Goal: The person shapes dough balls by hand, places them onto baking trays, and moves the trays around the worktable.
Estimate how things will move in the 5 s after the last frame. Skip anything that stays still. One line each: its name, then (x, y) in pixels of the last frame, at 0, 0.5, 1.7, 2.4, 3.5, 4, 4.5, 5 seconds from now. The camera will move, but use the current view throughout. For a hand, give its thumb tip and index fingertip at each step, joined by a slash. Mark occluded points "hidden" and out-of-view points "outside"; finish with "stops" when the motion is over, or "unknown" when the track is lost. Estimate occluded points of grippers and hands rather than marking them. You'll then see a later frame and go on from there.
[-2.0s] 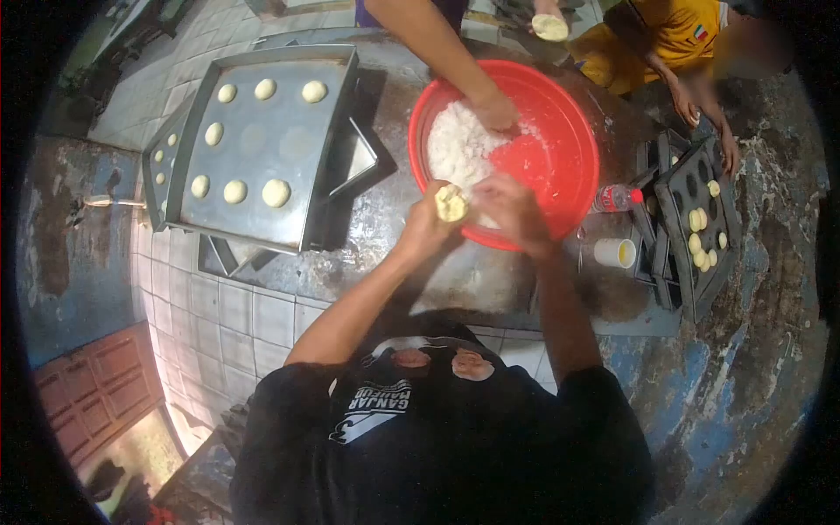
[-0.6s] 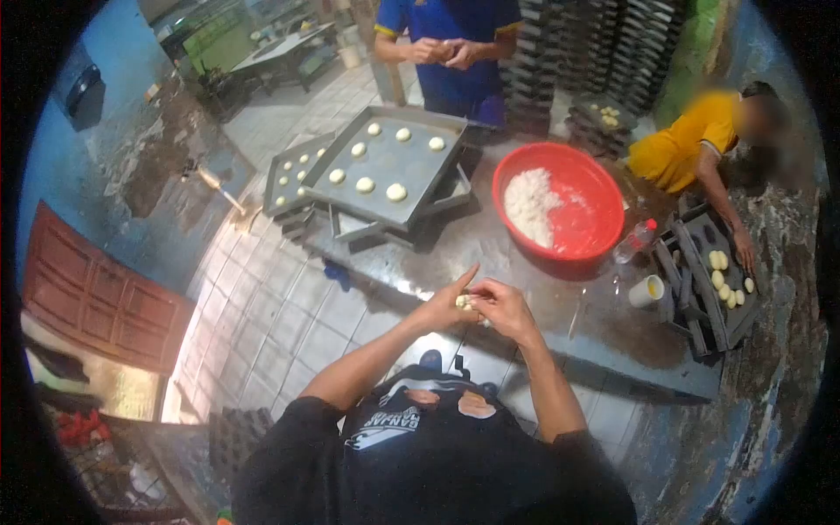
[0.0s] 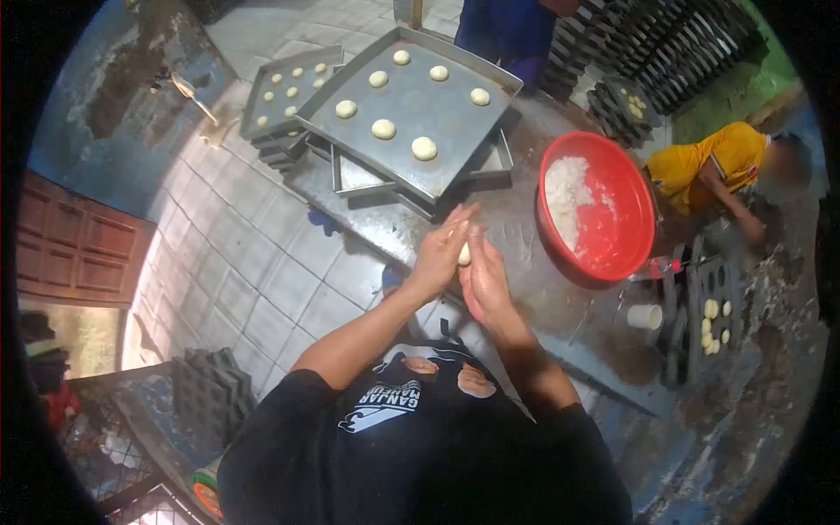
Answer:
square metal baking tray with spaced dough balls: (408, 112) (408, 112) (408, 112) (408, 112) (365, 90) (262, 62) (288, 82) (287, 86)
pale yellow dough ball: (465, 253) (431, 107) (476, 109) hidden (398, 99) (283, 63) (306, 91) (308, 93)
left hand: (467, 226)/(479, 217) (319, 172)/(317, 161) (426, 207)/(425, 195) (352, 207)/(352, 196) (303, 115)/(307, 116) (230, 88)/(230, 90) (258, 108)/(254, 108) (279, 140)/(278, 125)
right hand: (477, 228)/(457, 225) (439, 120)/(450, 109) (600, 223)/(603, 217) (420, 103)/(425, 86) (423, 155)/(427, 144) (264, 120)/(270, 112) (248, 115)/(261, 110) (311, 215)/(318, 221)

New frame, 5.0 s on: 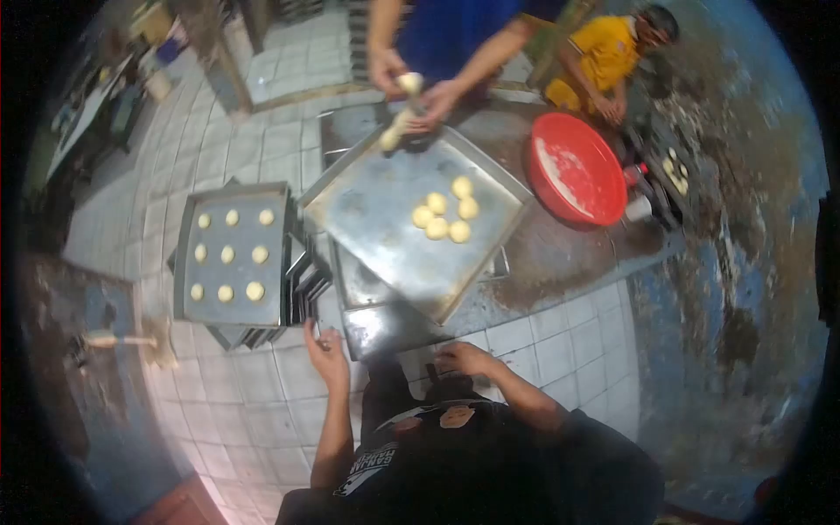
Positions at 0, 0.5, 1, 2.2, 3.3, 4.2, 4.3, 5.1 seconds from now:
pale yellow dough ball: (467, 207) (467, 207) (467, 207) (467, 207) (467, 207) (467, 205) (465, 209) (633, 237)
left hand: (334, 335)/(311, 321) (522, 361)/(516, 347) (576, 372)/(571, 354) (719, 281)/(707, 241) (509, 263)/(505, 253) (492, 258)/(481, 258) (490, 248)/(481, 244) (640, 220)/(639, 231)
right hand: (440, 362)/(442, 360) (537, 408)/(536, 409) (546, 411)/(540, 415) (615, 279)/(613, 276) (575, 320)/(572, 317) (465, 207)/(471, 201) (463, 213)/(468, 208) (632, 240)/(626, 234)

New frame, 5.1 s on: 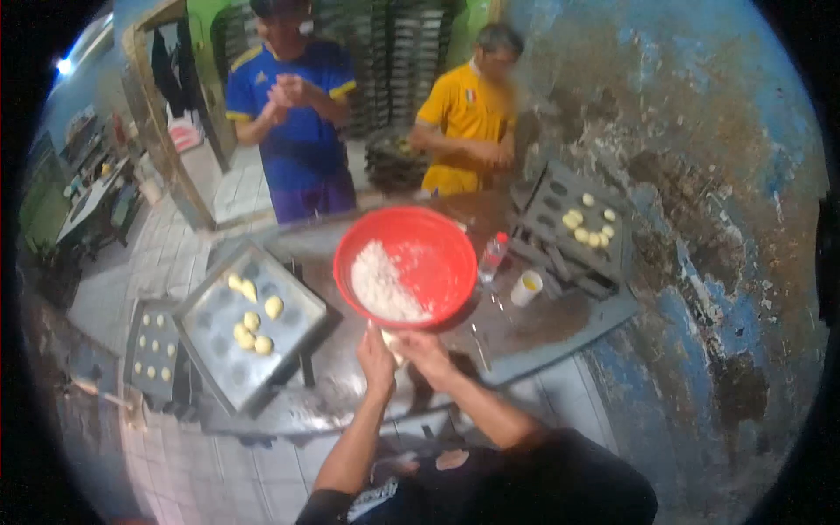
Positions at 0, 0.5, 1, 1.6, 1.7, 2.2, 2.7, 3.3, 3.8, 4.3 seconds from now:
pale yellow dough ball: (391, 343) (388, 378) (345, 312) (386, 288) (391, 287) (418, 329) (430, 345) (382, 412) (272, 402) hidden
left hand: (371, 322)/(387, 334) (401, 379)/(397, 370) (360, 311)/(345, 295) (396, 290)/(383, 280) (401, 288)/(387, 280) (437, 327)/(415, 315) (448, 339)/(428, 321) (402, 407)/(386, 382) (240, 395)/(250, 380) (228, 464)/(229, 458)
right hand: (394, 347)/(390, 339) (394, 367)/(387, 357) (394, 272)/(390, 269) (390, 282)/(382, 274) (402, 283)/(391, 270) (432, 331)/(420, 312) (449, 334)/(448, 309) (388, 411)/(366, 394) (249, 394)/(250, 404) (232, 388)/(221, 379)

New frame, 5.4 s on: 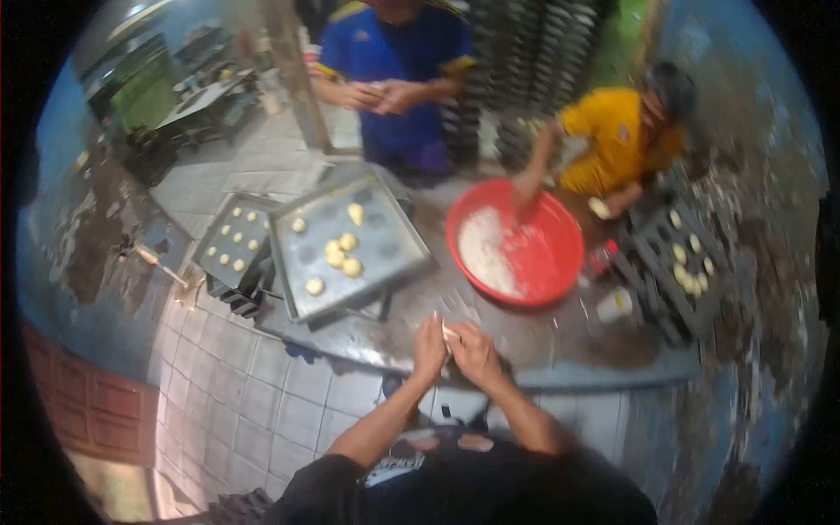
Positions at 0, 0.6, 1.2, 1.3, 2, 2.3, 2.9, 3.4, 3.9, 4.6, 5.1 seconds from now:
pale yellow dough ball: (449, 335) (449, 359) (438, 286) (434, 282) (443, 287) (515, 280) (522, 322) (484, 337) (435, 381) (420, 378) (464, 343)
left hand: (438, 318)/(443, 327) (470, 353)/(465, 338) (456, 277)/(450, 262) (453, 270)/(446, 256) (470, 274)/(457, 257) (532, 278)/(521, 260) (562, 340)/(555, 322) (512, 331)/(517, 324) (444, 385)/(448, 377) (449, 374)/(450, 385) (491, 336)/(464, 316)
right hand: (451, 338)/(450, 325) (471, 347)/(465, 341) (508, 245)/(503, 243) (512, 249)/(507, 248) (516, 242)/(513, 241) (542, 272)/(534, 255) (565, 336)/(561, 314) (525, 346)/(531, 326) (439, 385)/(427, 374) (510, 349)/(513, 348) (482, 337)/(471, 319)

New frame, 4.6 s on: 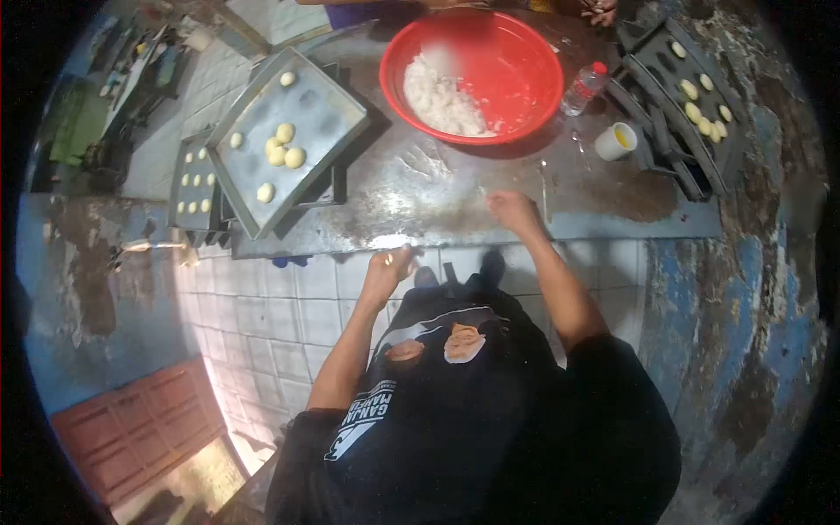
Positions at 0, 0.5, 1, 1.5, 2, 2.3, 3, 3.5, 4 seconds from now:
pale yellow dough ball: (390, 259) (427, 207) (369, 184) (331, 136) (305, 102) stops
pale yellow dough ball: (285, 133) (285, 133) (285, 133) (285, 133) (285, 133) (291, 128) (451, 237) (424, 194) (382, 132)
left hand: (412, 251)/(419, 262) (438, 200)/(407, 178) (315, 171)/(323, 154) (248, 223)/(240, 213) (232, 225)/(228, 216) (248, 208)/(248, 198) (432, 212)/(442, 222) (437, 202)/(435, 183) (394, 124)/(384, 111)
right hand: (485, 205)/(490, 202) (428, 203)/(412, 181) (325, 173)/(325, 175) (292, 112)/(293, 97) (262, 103)/(269, 102) (278, 141)/(283, 132) (441, 250)/(438, 235) (459, 133)/(461, 126) (471, 89)/(472, 89)

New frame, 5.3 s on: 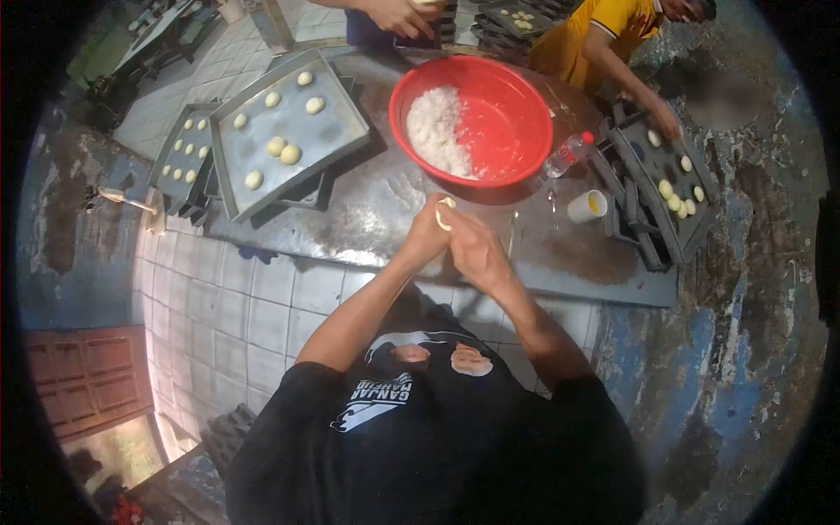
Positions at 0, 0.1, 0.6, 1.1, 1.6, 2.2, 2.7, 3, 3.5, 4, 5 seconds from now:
pale yellow dough ball: (445, 213) (436, 215) (387, 230) (264, 185) (244, 152) stops
pale yellow dough ball: (290, 155) (290, 155) (290, 155) (290, 155) (290, 155) (290, 156) (323, 220) (406, 247) (403, 216) (371, 139) (479, 185)
left hand: (469, 228)/(455, 204) (463, 233)/(453, 218) (403, 235)/(391, 196) (239, 171)/(253, 158) (204, 221)/(203, 215) (210, 224)/(213, 215) (303, 193)/(319, 202) (388, 212)/(404, 230) (419, 230)/(417, 211) (386, 136)/(378, 122) (496, 203)/(484, 171)
right hand: (460, 228)/(452, 200) (469, 229)/(468, 199) (398, 222)/(392, 216) (248, 175)/(263, 174) (234, 157)/(233, 145) (278, 149)/(285, 147) (311, 213)/(312, 197) (407, 240)/(408, 228) (454, 168)/(458, 156) (452, 136)/(454, 130) (499, 180)/(506, 160)

